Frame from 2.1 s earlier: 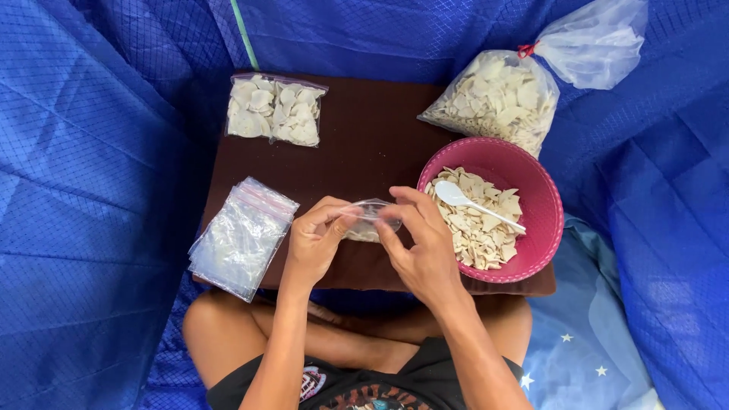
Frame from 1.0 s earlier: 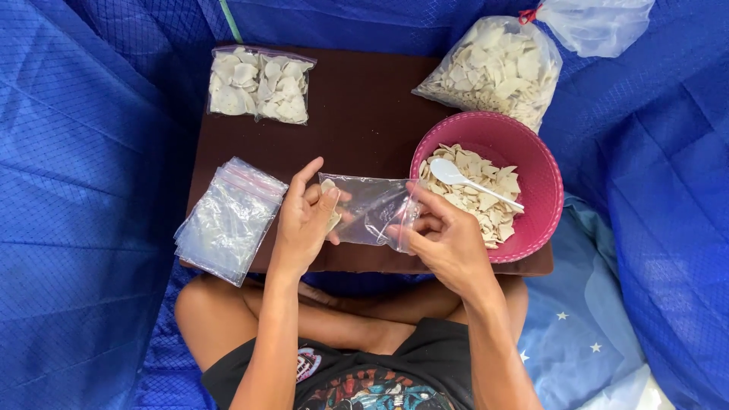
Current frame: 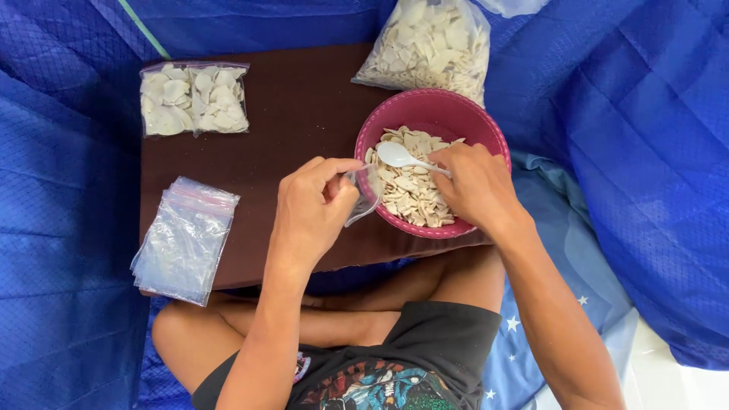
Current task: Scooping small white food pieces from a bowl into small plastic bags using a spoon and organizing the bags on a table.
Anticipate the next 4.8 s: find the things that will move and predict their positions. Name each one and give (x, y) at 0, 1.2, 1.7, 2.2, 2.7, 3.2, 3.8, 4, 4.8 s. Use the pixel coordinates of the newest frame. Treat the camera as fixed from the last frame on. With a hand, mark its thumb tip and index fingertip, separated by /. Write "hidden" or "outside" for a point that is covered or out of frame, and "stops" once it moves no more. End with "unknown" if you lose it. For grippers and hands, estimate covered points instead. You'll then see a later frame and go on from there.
small clear zip bag: (361, 194) (363, 199) (362, 196) (363, 200) (360, 196) (365, 197) (348, 196) (339, 193) (357, 195)
white plastic spoon: (410, 161) hidden (483, 183) (465, 187) (474, 180) (404, 184) (371, 182) (355, 180) (446, 181)
left hand: (345, 185)/(364, 169) (367, 200)/(378, 172) (360, 194)/(368, 162) (363, 199)/(369, 165) (356, 201)/(365, 162) (359, 204)/(362, 155) (344, 186)/(346, 135) (328, 184)/(330, 134) (357, 197)/(355, 146)
right hand: (439, 176)/(435, 165) (457, 185)/(450, 192) (508, 171)/(507, 179) (492, 180)/(479, 182) (502, 176)/(488, 180) (433, 175)/(423, 179) (395, 171)/(395, 170) (382, 171)/(378, 165) (476, 173)/(470, 177)

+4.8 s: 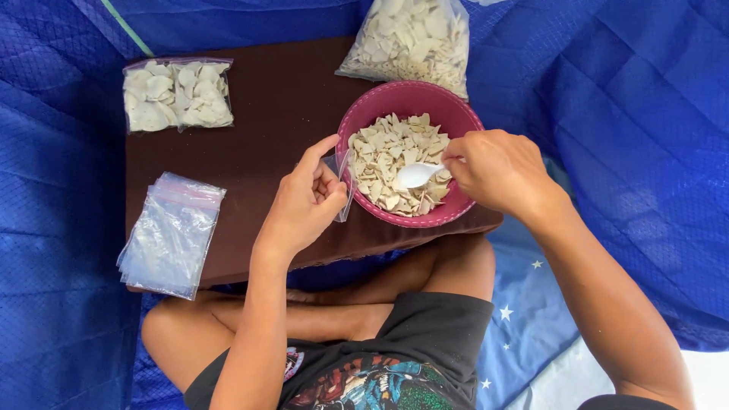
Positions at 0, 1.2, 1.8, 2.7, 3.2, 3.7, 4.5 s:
small clear zip bag: (339, 188) (338, 187) (321, 170) (283, 153) (256, 205) (253, 211) (336, 189)
white plastic spoon: (431, 171) (373, 176) (388, 150) (438, 162) stops
left hand: (340, 189)/(336, 139) (337, 196)/(321, 134) (308, 175)/(294, 110) (249, 212)/(261, 189) (229, 223)/(230, 214) (216, 211)/(221, 199) (298, 191)/(276, 159)
right hand: (459, 161)/(454, 166) (402, 164)/(401, 171) (418, 150)/(419, 154) (276, 185)/(279, 179) (290, 204)/(306, 164) (295, 213)/(299, 208) (359, 213)/(358, 212)

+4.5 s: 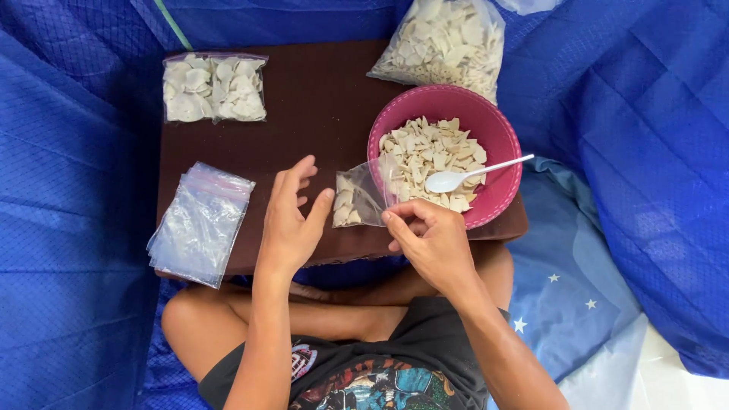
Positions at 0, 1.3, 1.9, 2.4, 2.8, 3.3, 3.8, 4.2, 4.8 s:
small clear zip bag: (367, 194) (366, 191) (370, 192) (375, 193) (376, 193) (379, 194) (373, 203) (355, 190) (325, 213)
white plastic spoon: (467, 175) (451, 176) (445, 180) (447, 189) (453, 187) (438, 163) (414, 160) (455, 180) (449, 174)
left hand: (330, 193)/(310, 160) (381, 218)/(371, 146) (388, 225)/(371, 149) (396, 229)/(375, 150) (398, 232)/(376, 148) (402, 230)/(376, 146) (368, 198)/(340, 139) (347, 196)/(340, 198) (296, 230)/(292, 220)
right hand: (388, 218)/(386, 217) (474, 174)/(475, 185) (468, 171)/(464, 176) (475, 178)/(467, 186) (486, 177)/(475, 182) (475, 150)/(462, 159) (446, 146)/(447, 155) (483, 163)/(477, 154) (330, 204)/(341, 167)

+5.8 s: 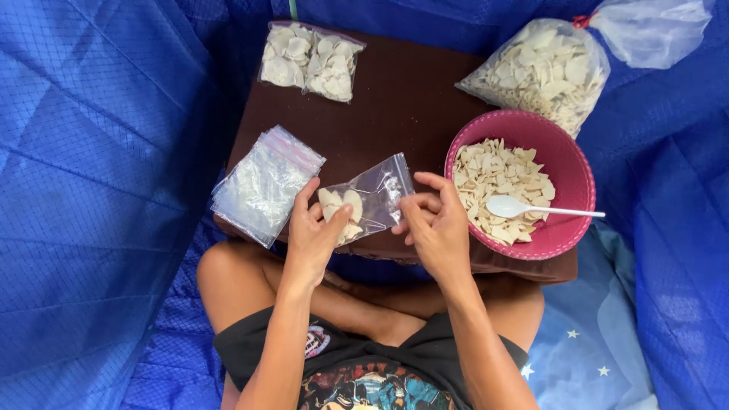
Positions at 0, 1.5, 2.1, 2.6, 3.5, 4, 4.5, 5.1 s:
small clear zip bag: (364, 202) (415, 198) (433, 208) (438, 209) stops
white plastic spoon: (531, 208) (536, 177) (556, 196) (521, 202) (530, 208) (550, 181) (527, 188) (490, 209)
left hand: (350, 210)/(315, 184) (430, 237)/(421, 160) (445, 247)/(444, 174) (452, 249)/(450, 174) (451, 250)/(450, 174) (454, 249)/(453, 172) (455, 248)/(447, 166) (457, 250)/(449, 163)
right hand: (405, 201)/(416, 178) (564, 182)/(556, 186) (589, 200)/(590, 214) (546, 200)/(535, 205) (565, 202)/(553, 219) (589, 181)/(582, 198) (563, 188)/(555, 200) (535, 202)/(540, 225)

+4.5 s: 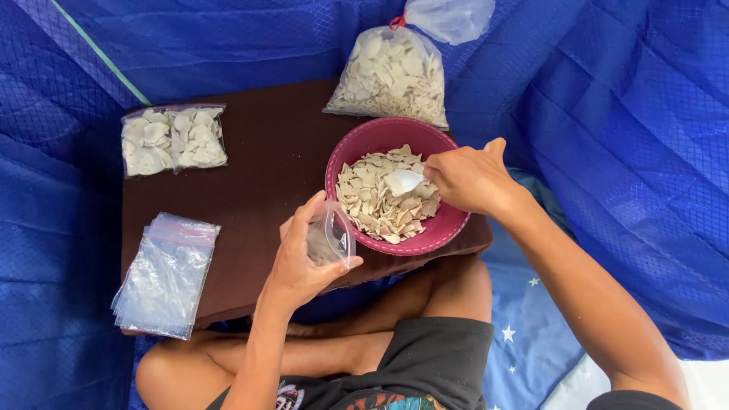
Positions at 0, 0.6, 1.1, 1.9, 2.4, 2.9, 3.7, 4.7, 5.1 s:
small clear zip bag: (329, 237) (334, 236) (338, 242) (301, 223) (282, 212) (271, 219) (278, 243) (319, 240) (316, 239)
white plastic spoon: (413, 179) (378, 216) (354, 225) (355, 187) (302, 162) (306, 172) (307, 222) (431, 199) (412, 202)
left hand: (362, 266)/(323, 194) (365, 267)/(322, 191) (315, 221)/(320, 199) (278, 218)/(290, 223) (291, 254)/(279, 212) (273, 245)/(242, 227) (309, 280)/(248, 212) (348, 253)/(311, 196) (351, 252)/(303, 197)
right hand: (436, 170)/(437, 181) (405, 198)/(420, 215) (390, 218)/(387, 222) (378, 179)/(395, 190) (288, 190)/(289, 204) (293, 204)/(289, 182) (298, 246)/(294, 246) (451, 204)/(437, 199) (431, 204)/(431, 216)

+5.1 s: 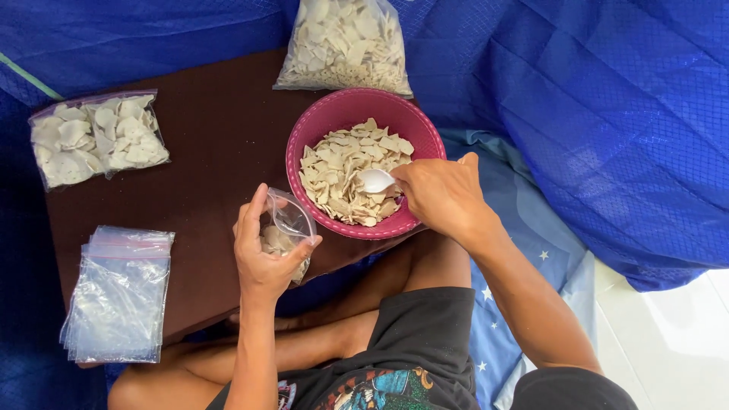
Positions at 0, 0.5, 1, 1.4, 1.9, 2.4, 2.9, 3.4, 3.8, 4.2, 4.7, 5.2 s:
white plastic spoon: (385, 180) (370, 148) (428, 144) (398, 155) (387, 170) (364, 189) (329, 205) (298, 198) (382, 178) (373, 187) (381, 184) (312, 206)
left hand: (325, 240)/(266, 187) (327, 246)/(274, 189) (329, 248)/(276, 190) (329, 247)/(276, 190) (330, 250)/(274, 190) (330, 250)/(277, 190) (331, 249)/(266, 188) (320, 243)/(239, 195) (329, 250)/(254, 190) (328, 250)/(256, 191) (329, 250)/(253, 190) (329, 247)/(244, 187)
right hand: (404, 180)/(406, 192) (388, 146)/(381, 150) (449, 139)/(447, 148) (419, 150)/(419, 155) (413, 163)/(405, 166) (390, 183)/(385, 185) (351, 194)/(356, 197) (323, 190)/(343, 197) (403, 170)/(406, 171) (392, 181)/(393, 183) (398, 181)/(389, 181) (333, 195)/(340, 199)

